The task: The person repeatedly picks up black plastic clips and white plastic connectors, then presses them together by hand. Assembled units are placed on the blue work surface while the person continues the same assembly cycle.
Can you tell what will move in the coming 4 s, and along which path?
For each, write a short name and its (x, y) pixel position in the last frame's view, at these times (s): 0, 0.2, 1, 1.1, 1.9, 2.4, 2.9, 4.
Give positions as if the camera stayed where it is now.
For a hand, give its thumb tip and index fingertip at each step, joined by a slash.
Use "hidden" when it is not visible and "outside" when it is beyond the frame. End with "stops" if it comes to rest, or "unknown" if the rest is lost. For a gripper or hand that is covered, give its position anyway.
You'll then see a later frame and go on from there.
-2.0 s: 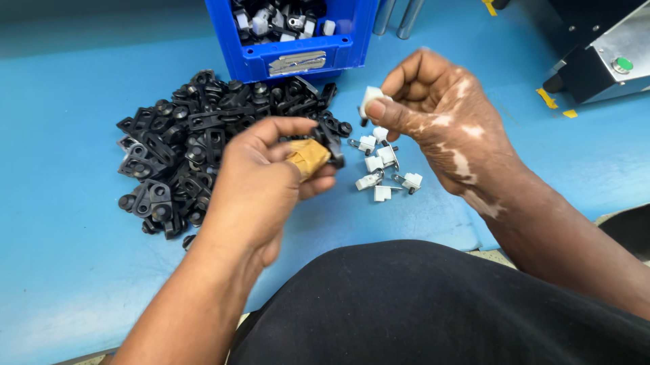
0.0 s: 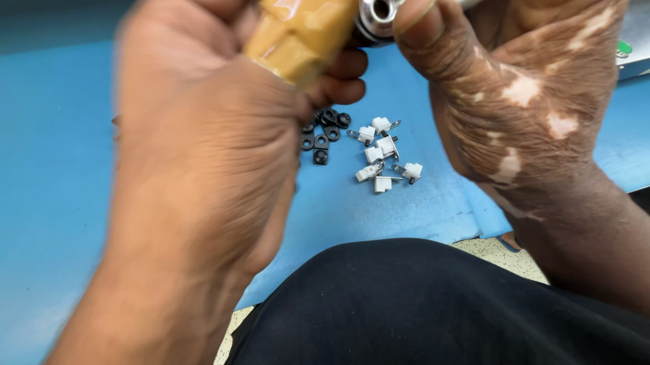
white plastic connector: hidden outside outside outside (396, 28) (359, 89) hidden hidden
black plastic clip: (370, 30) (385, 13) outside outside outside (349, 68) hidden hidden
white plastic connector: (366, 134) (366, 134) (366, 134) (366, 134) (366, 134) (366, 134) (366, 134) (368, 49)
left hand: (349, 36)/outside outside outside (377, 28)/outside (337, 51)/outside (312, 79)/(310, 31) (276, 117)/(282, 89) (311, 85)/(328, 63)
right hand: (408, 43)/(429, 26) outside/(446, 4) outside outside (359, 79)/(407, 39) (336, 125)/(379, 68) (387, 45)/(397, 20) (358, 76)/(364, 23)

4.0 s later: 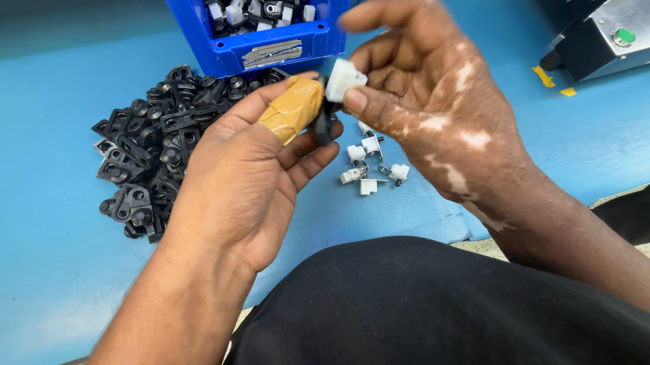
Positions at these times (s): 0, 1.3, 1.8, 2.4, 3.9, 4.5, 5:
white plastic connector: (344, 80) (360, 40) (361, 24) (393, 37) (375, 82) hidden hidden
black plastic clip: (324, 114) (338, 62) (335, 54) (337, 61) (354, 73) hidden hidden
white plastic connector: (355, 153) (355, 153) (355, 153) (355, 153) (355, 153) (355, 153) (366, 118)
left hand: (298, 108)/(313, 86) (299, 101)/(297, 61) (308, 74)/(300, 48) (318, 17)/outside (330, 112)/(305, 43) (306, 171)/(291, 149) (324, 149)/(320, 145)
right hand: (338, 102)/(342, 54) (363, 71)/(377, 21) (362, 64)/(373, 25) (372, 72)/(378, 46) (353, 140)/(398, 54) (366, 91)/(361, 76) (355, 139)/(361, 114)

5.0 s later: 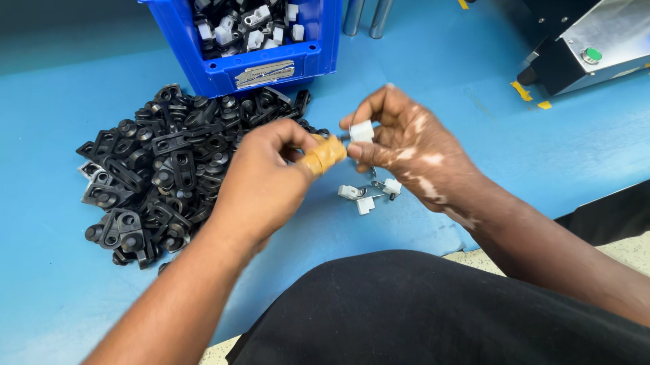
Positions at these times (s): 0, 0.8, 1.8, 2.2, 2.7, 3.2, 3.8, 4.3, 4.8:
white plastic connector: (362, 132) (376, 111) (391, 72) (416, 53) (446, 30) (475, 7) (450, 31) (366, 52) hidden
black plastic clip: hidden (336, 106) (370, 90) (392, 44) (397, 31) (402, 18) (392, 31) (342, 55) hidden
left hand: (320, 162)/(316, 158) (320, 110)/(348, 92) (356, 45)/outside (338, 35)/(363, 32) (350, 58)/(356, 27) (382, 21)/outside (357, 48)/(374, 0) (247, 147)/(262, 114) (317, 105)/(329, 95)
right hand: (351, 152)/(356, 128) (373, 114)/(372, 79) (393, 63)/(403, 20) (435, 64)/(440, 34) (455, 47)/(456, 30) (416, 65)/(452, 16) (407, 97)/(457, 30) (395, 97)/(384, 72) (340, 155)/(351, 133)

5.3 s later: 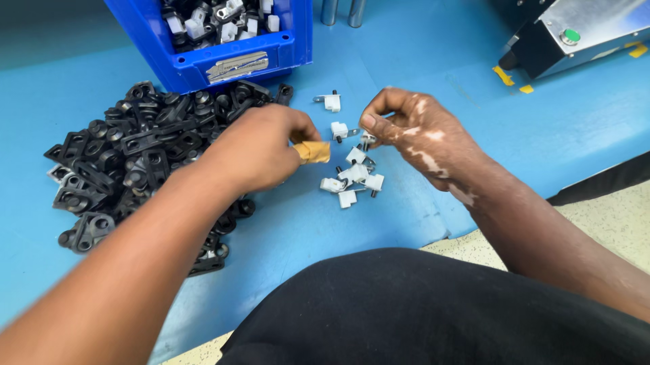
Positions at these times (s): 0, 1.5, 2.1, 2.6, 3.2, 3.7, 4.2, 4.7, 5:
white plastic connector: (369, 136) (351, 75) (399, 59) (411, 43) (376, 57) (359, 61) (331, 95) (345, 153) hidden
black plastic clip: hidden (310, 74) (364, 91) (360, 55) (340, 53) (322, 52) (331, 58) (321, 149) hidden
left hand: (305, 151)/(317, 140) (303, 139)/(300, 78) (318, 112)/(335, 62) (310, 96)/(301, 58) (310, 69)/(296, 15) (299, 47)/outside (291, 100)/outside (225, 156)/(207, 135) (236, 185)/(245, 158)
right hand: (366, 126)/(365, 126) (364, 109)/(375, 87) (405, 104)/(406, 62) (356, 90)/(388, 48) (331, 80)/(339, 22) (338, 106)/(367, 53) (302, 127)/(359, 68) (343, 164)/(334, 141) (280, 200)/(276, 153)

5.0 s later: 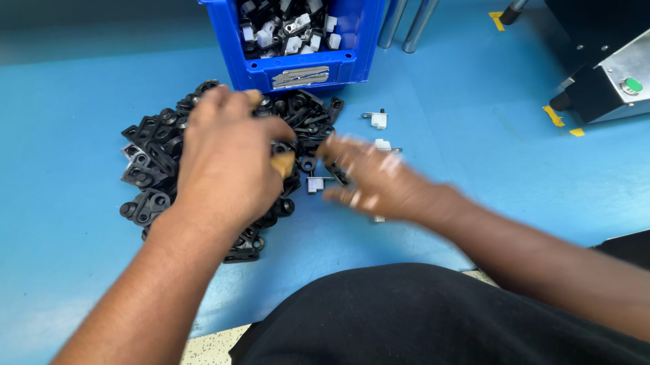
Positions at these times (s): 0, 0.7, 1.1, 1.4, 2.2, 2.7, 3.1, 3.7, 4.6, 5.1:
white plastic connector: (315, 185) (401, 104) (406, 80) (420, 82) (423, 74) (427, 67) (447, 75) (407, 97) (383, 130) (407, 175)
black plastic clip: hidden (333, 119) (365, 99) (383, 93) (385, 123) (380, 92) (374, 84) (365, 74) (382, 93) (387, 168)
left hand: (281, 167)/(293, 141) (302, 119)/(316, 104) (328, 93)/(360, 101) (346, 98)/(366, 99) (383, 74)/(384, 47) (357, 78)/(360, 65) (348, 80)/(352, 35) (351, 73)/(356, 10) (349, 116)/(337, 82) (332, 210)/(312, 181)
right hand: (320, 186)/(321, 141) (379, 127)/(383, 90) (405, 107)/(399, 64) (408, 90)/(412, 60) (403, 109)/(432, 56) (403, 96)/(417, 63) (397, 77)/(405, 62) (372, 98)/(385, 73) (349, 164)/(399, 100) (404, 205)/(388, 160)

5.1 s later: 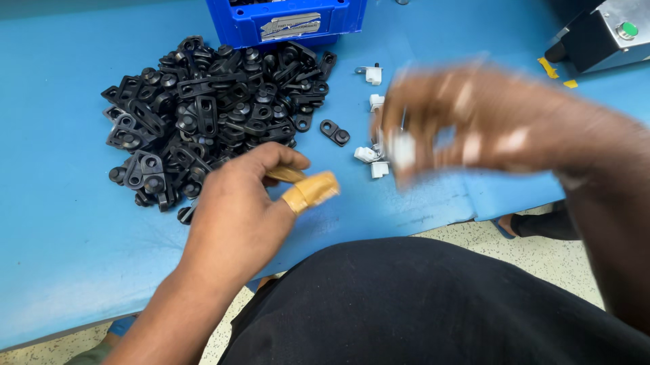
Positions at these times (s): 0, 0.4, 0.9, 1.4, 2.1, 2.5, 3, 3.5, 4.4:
white plastic connector: (364, 154) (371, 163) (392, 74) (386, 52) (380, 23) (371, 16) outside (450, 3) (411, 24)
black plastic clip: hidden hidden (321, 127) (333, 68) (369, 79) (347, 76) (380, 66) (373, 23) (371, 24)
left hand: (323, 188)/(301, 157) (310, 107)/(317, 96) (319, 100)/(322, 77) (305, 79)/(334, 80) (344, 37)/(346, 7) (321, 70)/(313, 16) (346, 55)/(332, 28) (354, 2)/outside (344, 20)/outside
right hand: (400, 181)/(382, 132) (355, 177)/(361, 137) (383, 90)/(392, 67) (379, 76)/(390, 35) (367, 44)/(364, 7) (370, 60)/(386, 17) (391, 31)/outside (413, 47)/(427, 8) (389, 77)/(401, 15)

